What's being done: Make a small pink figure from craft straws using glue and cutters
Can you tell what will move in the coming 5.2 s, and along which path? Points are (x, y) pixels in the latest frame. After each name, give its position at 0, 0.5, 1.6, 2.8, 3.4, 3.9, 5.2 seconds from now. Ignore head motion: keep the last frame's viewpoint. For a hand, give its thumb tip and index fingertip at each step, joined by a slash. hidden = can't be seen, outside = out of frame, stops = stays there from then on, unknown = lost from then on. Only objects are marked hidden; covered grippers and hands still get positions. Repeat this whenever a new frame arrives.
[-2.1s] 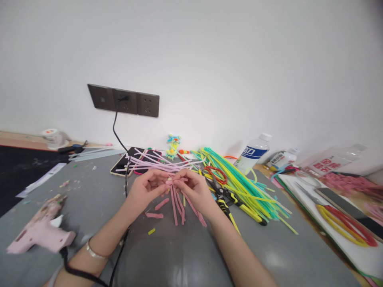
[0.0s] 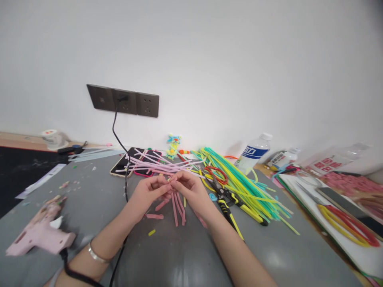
pink craft straw piece: (203, 222) (203, 222) (203, 222) (203, 222) (203, 222) (199, 213) (176, 184)
left hand: (173, 185)/(170, 187) (173, 187)/(167, 186) (172, 187)/(171, 188) (171, 184)/(165, 187) (169, 185)/(168, 188) (170, 193)/(166, 199) (172, 190)/(172, 188)
right hand: (170, 181)/(171, 183) (173, 181)/(174, 179) (173, 179)/(175, 176) (170, 182)/(170, 184) (177, 176)/(176, 176) (186, 194)/(186, 196) (173, 186)/(175, 189)

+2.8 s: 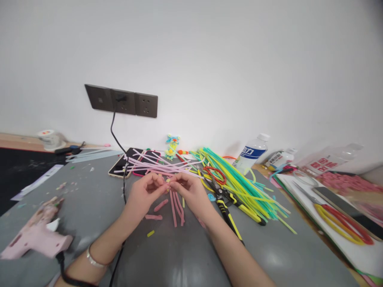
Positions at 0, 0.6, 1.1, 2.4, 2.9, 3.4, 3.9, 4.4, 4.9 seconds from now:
pink craft straw piece: (199, 219) (199, 219) (197, 213) (174, 185) (174, 185) (175, 188) (174, 185) stops
left hand: (169, 185)/(163, 188) (167, 186)/(166, 189) (169, 194)/(164, 199) (171, 190)/(170, 189) (168, 187)/(167, 190) (170, 190)/(167, 193) (167, 188)/(166, 193) (167, 184)/(166, 183) (170, 186)/(169, 185)
right hand: (168, 182)/(169, 185) (175, 177)/(174, 176) (185, 195)/(184, 196) (172, 186)/(173, 189) (175, 185)/(178, 189) (174, 187)/(176, 190) (171, 185)/(174, 191) (172, 182)/(174, 185) (169, 186)/(175, 189)

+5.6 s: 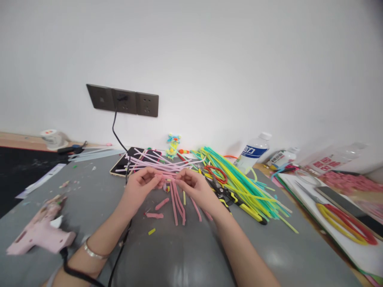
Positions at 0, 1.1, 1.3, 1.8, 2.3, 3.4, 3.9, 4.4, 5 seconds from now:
short folded pink craft straw: (166, 178) (168, 181) (168, 181) (169, 182) (168, 188) (164, 183) (165, 183) (168, 189) (168, 188)
pink craft straw piece: (172, 179) (172, 180) (172, 180) (172, 180) (174, 181) (166, 195) (166, 194) (171, 191) (175, 184)
left hand: (163, 175)/(161, 177) (165, 181)/(165, 184) (165, 182)/(165, 185) (165, 185)/(168, 186) (170, 193)/(168, 200) (165, 177)/(160, 184) (169, 181)/(167, 181) (168, 186)/(167, 186) (173, 187)/(171, 188)
right hand: (173, 180)/(178, 184) (175, 180)/(177, 183) (176, 181)/(176, 184) (177, 180)/(175, 182) (181, 176)/(178, 179) (168, 187)/(161, 187) (170, 182)/(165, 182) (170, 187)/(175, 187) (172, 186)/(173, 185)

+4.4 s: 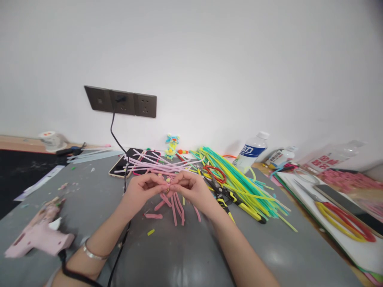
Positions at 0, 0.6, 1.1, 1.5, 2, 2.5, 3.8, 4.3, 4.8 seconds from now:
short folded pink craft straw: (166, 189) (167, 189) (167, 191) (167, 196) (167, 200) (167, 194) stops
pink craft straw piece: (169, 191) (173, 185) (176, 179) (174, 180) (174, 181) (175, 184) (173, 185) stops
left hand: (167, 187)/(165, 186) (171, 187)/(170, 189) (174, 190)/(167, 194) (173, 194)/(168, 202) (175, 196)/(167, 200) (172, 187)/(164, 196) (167, 181)/(166, 180) (166, 180)/(163, 182) (167, 186)/(168, 184)

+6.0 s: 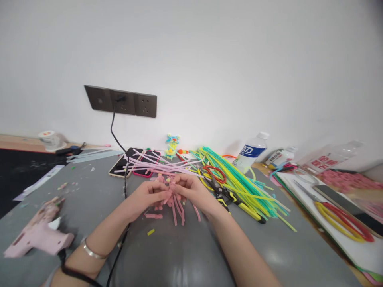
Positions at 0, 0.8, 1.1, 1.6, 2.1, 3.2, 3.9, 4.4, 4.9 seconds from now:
short folded pink craft straw: (166, 195) (165, 198) (165, 197) (165, 193) (167, 206) (168, 204) (163, 198) (157, 199) (156, 206)
pink craft straw piece: (171, 188) (169, 190) (168, 188) (166, 185) (170, 196) (167, 192) (162, 181) (162, 181) (166, 185)
left hand: (173, 193)/(171, 200) (173, 193)/(168, 201) (172, 191)/(165, 200) (170, 185)/(166, 194) (175, 201)/(168, 210) (172, 197)/(168, 206) (165, 180)/(164, 185) (162, 179)/(164, 181) (163, 190)/(166, 190)
right hand: (169, 186)/(172, 189) (169, 189)/(171, 190) (168, 185)/(169, 188) (171, 186)/(166, 188) (171, 198)/(172, 197) (167, 191)/(168, 192) (162, 198)/(168, 202) (162, 196)/(161, 200) (171, 189)/(169, 191)

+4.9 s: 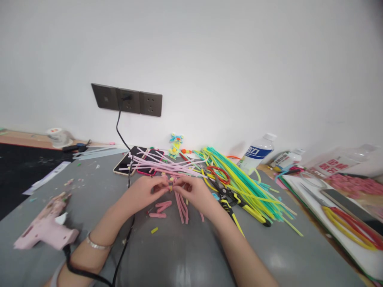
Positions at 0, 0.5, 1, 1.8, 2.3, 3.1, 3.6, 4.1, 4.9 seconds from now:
pink craft straw piece: (169, 184) (165, 183) (167, 183) (165, 184) (165, 182) (163, 194) (169, 185) (165, 186) (166, 187)
bunch of cut pink craft straws: (184, 208) (183, 204) (190, 199) (189, 190) (201, 203) (202, 205) (202, 205) hidden hidden
long pink craft straw: hidden hidden hidden hidden hidden (198, 167) (197, 171) (189, 181) (192, 180)
left hand: (166, 189)/(169, 189) (166, 186)/(164, 195) (168, 184)/(170, 190) (165, 180)/(170, 190) (166, 180)/(168, 192) (164, 198)/(162, 202) (169, 190)/(170, 191) (171, 187)/(171, 189) (169, 189)/(171, 183)
right hand: (174, 188)/(173, 190) (181, 196)/(183, 201) (187, 196)/(188, 200) (188, 196)/(188, 194) (192, 184)/(192, 188) (195, 170)/(194, 181) (180, 174)/(180, 177) (169, 184)/(173, 185) (171, 183)/(176, 185)

